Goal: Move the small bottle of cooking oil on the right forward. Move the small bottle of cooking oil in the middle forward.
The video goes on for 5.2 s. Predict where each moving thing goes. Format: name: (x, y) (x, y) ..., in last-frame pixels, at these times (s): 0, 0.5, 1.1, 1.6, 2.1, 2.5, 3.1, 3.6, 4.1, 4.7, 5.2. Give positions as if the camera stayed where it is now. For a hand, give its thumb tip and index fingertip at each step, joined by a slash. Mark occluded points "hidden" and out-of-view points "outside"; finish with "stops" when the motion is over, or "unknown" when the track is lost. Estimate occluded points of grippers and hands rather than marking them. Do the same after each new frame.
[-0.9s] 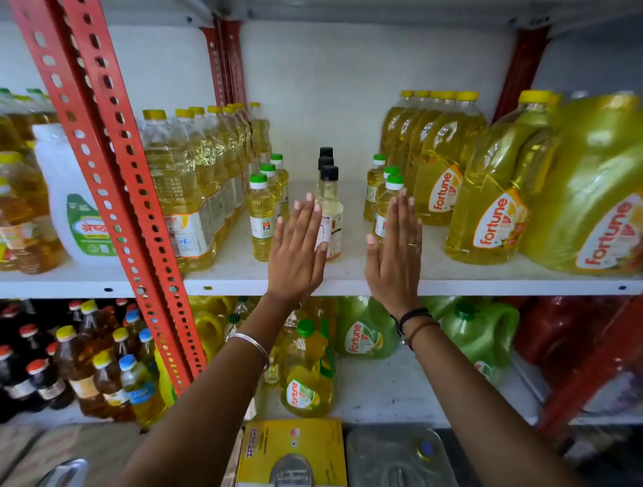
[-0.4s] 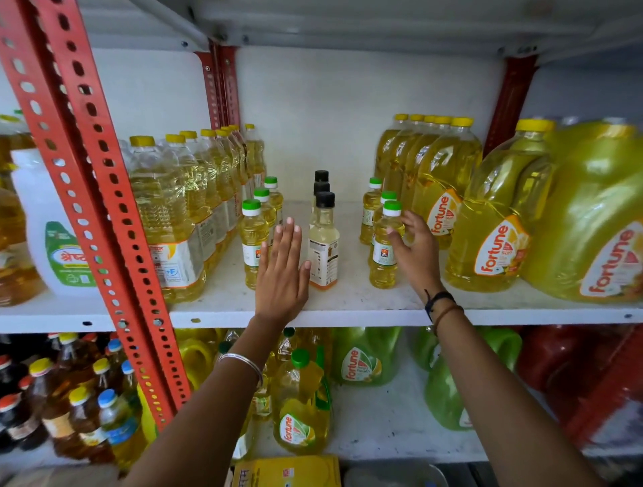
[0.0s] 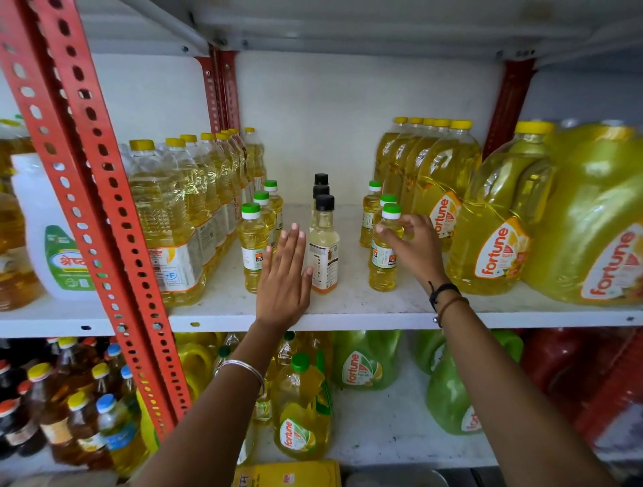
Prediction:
small oil bottle with green cap: (385, 249) (386, 249) (400, 261) (403, 266) stops
small oil bottle with black cap: (323, 247) (323, 247) (323, 247) (323, 247) (323, 247) (320, 247) (323, 248) (321, 248) (322, 250) (324, 262) (317, 264)
left hand: (306, 264)/(297, 231) (308, 265)/(298, 231) (309, 265)/(300, 233) (309, 265)/(300, 233) (276, 264)/(266, 230) (272, 266)/(263, 231) (273, 267)/(263, 232) (273, 267)/(264, 232) (272, 267)/(263, 232) (273, 268)/(263, 234) (207, 256)/(193, 217)
right hand: (377, 227)/(391, 220) (374, 236)/(392, 221) (391, 248)/(401, 233) (393, 253)/(403, 233) (385, 225)/(404, 212) (321, 222)/(333, 209) (315, 224)/(332, 223) (312, 225)/(328, 223) (314, 228)/(321, 225) (315, 238)/(326, 233) (284, 221)/(305, 209)

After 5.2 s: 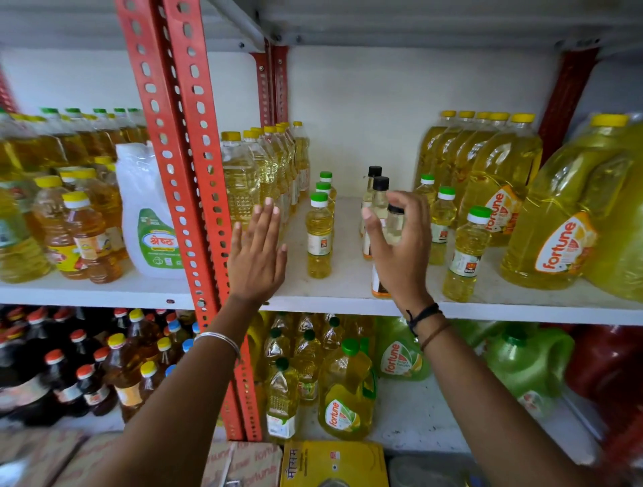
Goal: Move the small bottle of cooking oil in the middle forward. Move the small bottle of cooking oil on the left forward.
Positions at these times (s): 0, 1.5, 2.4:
small oil bottle with green cap: (318, 237) (314, 239) (312, 250)
left hand: (282, 239)/(271, 204) (267, 240)/(261, 206) (268, 241)/(263, 207)
right hand: (368, 208)/(384, 197) (297, 226)/(312, 214) (295, 235)/(309, 224)

